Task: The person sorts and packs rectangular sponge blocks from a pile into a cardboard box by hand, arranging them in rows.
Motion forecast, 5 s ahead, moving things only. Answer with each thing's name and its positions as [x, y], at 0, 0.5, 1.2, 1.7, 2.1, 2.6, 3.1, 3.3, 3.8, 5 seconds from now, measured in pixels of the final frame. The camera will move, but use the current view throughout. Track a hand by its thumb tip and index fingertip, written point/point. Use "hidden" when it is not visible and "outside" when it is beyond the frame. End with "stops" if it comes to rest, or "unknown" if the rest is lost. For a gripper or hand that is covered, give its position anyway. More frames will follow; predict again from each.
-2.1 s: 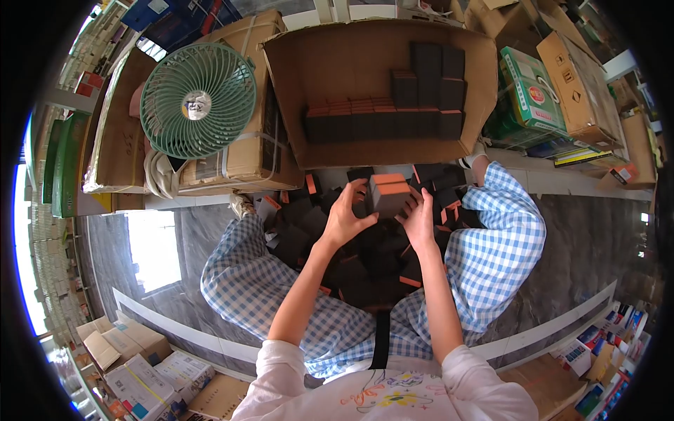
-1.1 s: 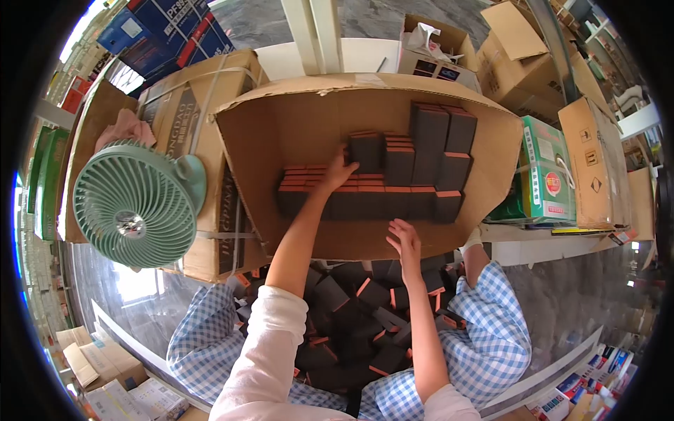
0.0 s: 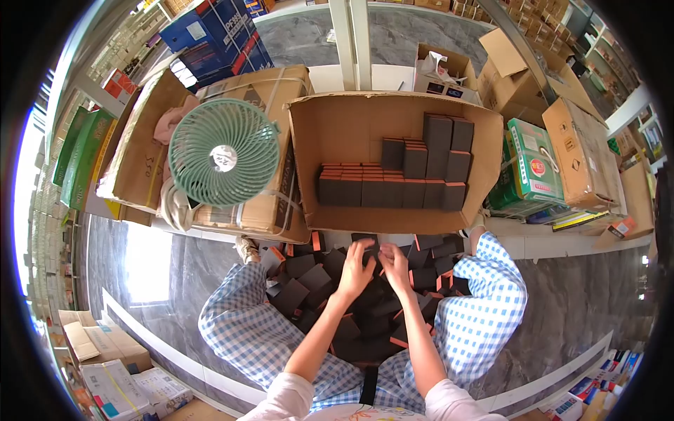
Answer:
black and orange sponge block: hidden hidden [361, 309] [362, 295] [371, 288] [369, 288] [372, 283] [376, 283] [374, 281] [380, 288]
black and orange sponge block: hidden hidden [300, 268] [300, 268] [300, 268] [303, 272] [348, 278] [354, 279] [354, 281] [368, 293]
left hand: [372, 260]/[372, 244] [361, 298]/[363, 289] [345, 327]/[351, 309] [359, 294]/[352, 273] [309, 289]/[284, 262] [313, 282]/[290, 261] [353, 296]/[340, 268] [356, 298]/[346, 271] [365, 297]/[350, 275] [376, 308]/[364, 277]
right hand: [379, 253]/[382, 246] [381, 303]/[386, 296] [367, 317]/[373, 307] [374, 297]/[374, 287] [379, 293]/[382, 284] [377, 294]/[380, 285] [378, 291]/[384, 282] [378, 295]/[385, 284] [378, 297]/[384, 285] [385, 294]/[386, 292]

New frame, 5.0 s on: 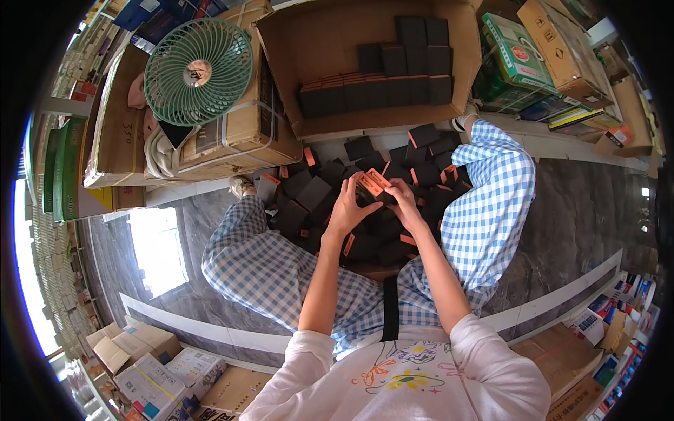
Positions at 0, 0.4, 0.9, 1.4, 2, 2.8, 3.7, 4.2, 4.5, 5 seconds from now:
black and orange sponge block: [380, 182] [379, 182] [381, 182] [383, 181] [373, 190] [380, 171] [375, 169] [368, 111] [368, 80] [371, 61]
black and orange sponge block: [369, 188] [369, 188] [373, 189] [373, 188] [368, 199] [376, 193] [375, 144] [365, 87] [366, 59] [369, 45]
left hand: [380, 203]/[361, 171] [381, 203]/[362, 172] [384, 206]/[368, 171] [385, 204]/[370, 171] [363, 208]/[367, 175] [359, 192]/[361, 164] [362, 177]/[363, 164] [359, 122]/[356, 110] [360, 88]/[345, 73] [367, 68]/[353, 57]
right hand: [387, 188]/[388, 186] [384, 188]/[387, 186] [383, 189]/[389, 185] [382, 188]/[385, 176] [376, 198]/[375, 184] [397, 182]/[389, 181] [387, 182]/[387, 163] [382, 120]/[381, 106] [380, 88]/[382, 74] [385, 74]/[383, 69]

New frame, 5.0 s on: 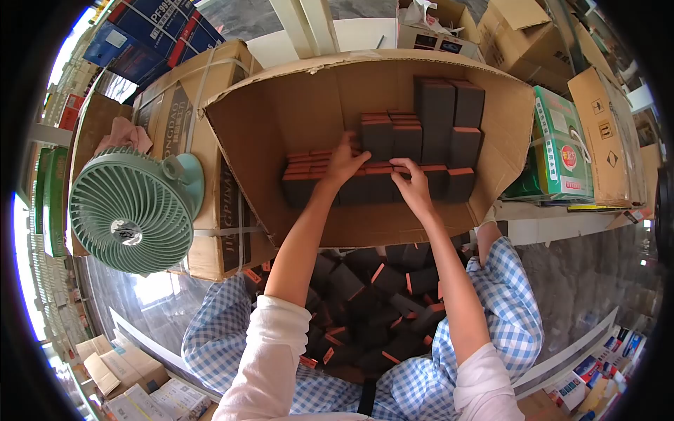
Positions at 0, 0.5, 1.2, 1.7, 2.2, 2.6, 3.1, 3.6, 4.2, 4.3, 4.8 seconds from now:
black and orange sponge block: [338, 363] [338, 363] [338, 363] [338, 363] [338, 363] [333, 357] [338, 352] [341, 345] [355, 336] [358, 333] [363, 326]
black and orange sponge block: [294, 302] [294, 302] [294, 302] [294, 302] [294, 302] [294, 302] [296, 301] [299, 295] [331, 321] [333, 319] [334, 312]
left hand: [371, 154]/[354, 132] [381, 142]/[364, 113] [389, 134]/[358, 114] [363, 204]/[347, 181] [338, 318]/[337, 309] [325, 328]/[327, 328] [300, 311]/[282, 293] [303, 311]/[282, 293] [339, 328]/[327, 311] [341, 332]/[330, 312] [325, 316]/[317, 303]
right hand: [393, 172]/[391, 161] [393, 188]/[390, 180] [383, 208]/[379, 201] [386, 249]/[384, 248] [361, 315]/[362, 311] [330, 363]/[333, 338] [336, 357]/[339, 335] [341, 347]/[346, 333] [352, 336]/[362, 325] [353, 334]/[365, 323] [364, 324]/[374, 315]

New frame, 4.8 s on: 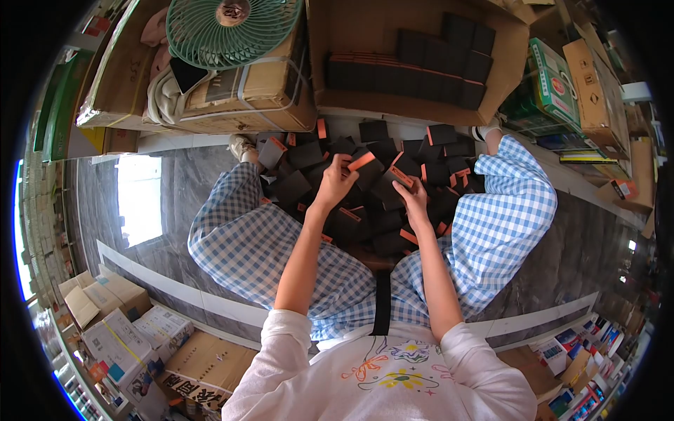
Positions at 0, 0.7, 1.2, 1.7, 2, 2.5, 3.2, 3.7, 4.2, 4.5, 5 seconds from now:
black and orange sponge block: [393, 184] [397, 181] [392, 185] [389, 187] [381, 192] [385, 190] [384, 191] [385, 192] [376, 200] [377, 200] [382, 190]
black and orange sponge block: [365, 169] [372, 165] [371, 173] [372, 171] [372, 177] [379, 176] [385, 180] [386, 181] [376, 190] [378, 189] [391, 171]
left hand: [356, 172]/[350, 159] [351, 164]/[356, 165] [360, 179]/[364, 166] [368, 183]/[366, 165] [361, 186]/[362, 169] [370, 201]/[369, 169] [377, 200]/[376, 172] [379, 199]/[377, 171] [365, 175]/[368, 186] [366, 177]/[371, 184] [375, 165]/[372, 160]
right hand: [394, 183]/[401, 179] [393, 185]/[400, 176] [386, 190]/[394, 181] [384, 191]/[393, 182] [377, 197]/[388, 185] [379, 195]/[392, 180] [395, 182]/[394, 179] [396, 181]/[393, 178] [383, 188]/[395, 175] [383, 190]/[398, 173] [403, 173]/[415, 155]

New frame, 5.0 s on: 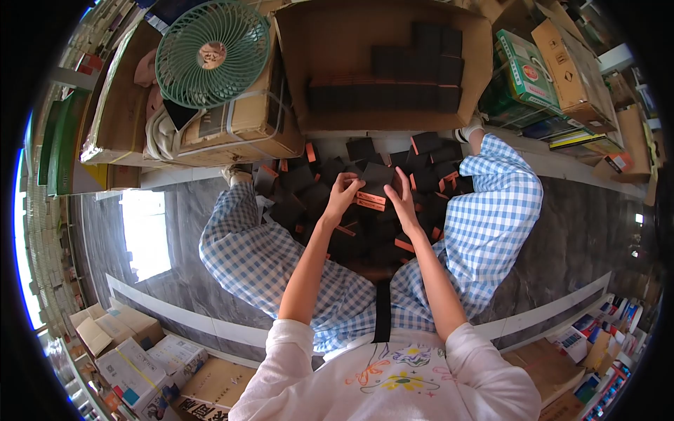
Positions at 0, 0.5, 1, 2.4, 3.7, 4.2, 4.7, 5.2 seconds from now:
black and orange sponge block: [371, 204] [382, 147] [390, 61] [399, 38] [404, 34] stops
black and orange sponge block: [375, 184] [381, 126] [385, 44] hidden hidden hidden hidden hidden
left hand: [361, 181]/[358, 177] [369, 152]/[367, 144] [380, 68]/[369, 59] [398, 51]/[385, 33] [410, 38]/[398, 17] [408, 31]/[397, 11] [347, 160]/[345, 142] [337, 240]/[344, 215]
right hand: [387, 185]/[398, 167] [399, 140]/[405, 122] [409, 67]/[405, 63] [421, 52]/[422, 46] [417, 63]/[420, 52] [416, 76]/[423, 64] [393, 161]/[401, 145] [366, 225]/[369, 208]

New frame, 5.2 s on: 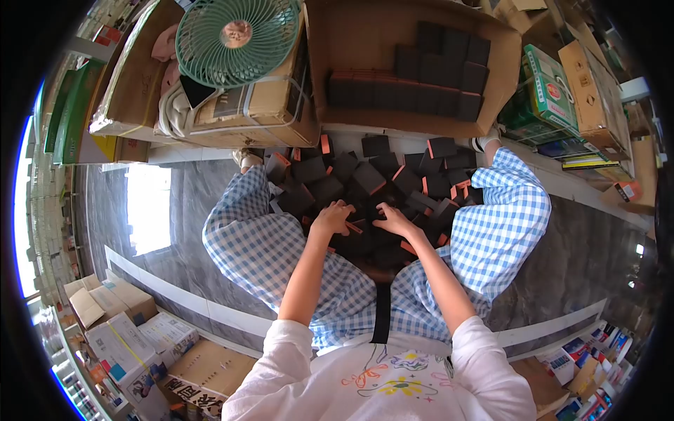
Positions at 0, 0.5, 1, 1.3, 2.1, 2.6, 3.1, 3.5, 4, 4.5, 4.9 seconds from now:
black and orange sponge block: [349, 230] [351, 231] [351, 230] [358, 209] [376, 192] [380, 193] [377, 204] [382, 214] [380, 210] [386, 206] [392, 201]
black and orange sponge block: hidden [365, 228] [365, 227] [377, 203] [387, 206] [394, 204] [389, 217] [389, 225] [389, 220] [392, 217] [392, 215]
left hand: [343, 234]/[353, 210] [341, 241]/[349, 221] [342, 239]/[347, 220] [356, 218]/[354, 192] [369, 197]/[366, 175] [382, 209]/[377, 179] [369, 216]/[387, 192] [370, 222]/[393, 205] [366, 218]/[391, 199] [382, 222]/[387, 192] [379, 206]/[383, 187]
right hand: [373, 223]/[378, 206] [361, 243]/[365, 225] [369, 235]/[371, 224] [377, 216]/[385, 210] [393, 192]/[393, 193] [396, 190]/[394, 187] [396, 193]/[380, 195] [394, 196]/[376, 204] [398, 192]/[381, 199] [403, 191]/[385, 194] [404, 192]/[385, 193]

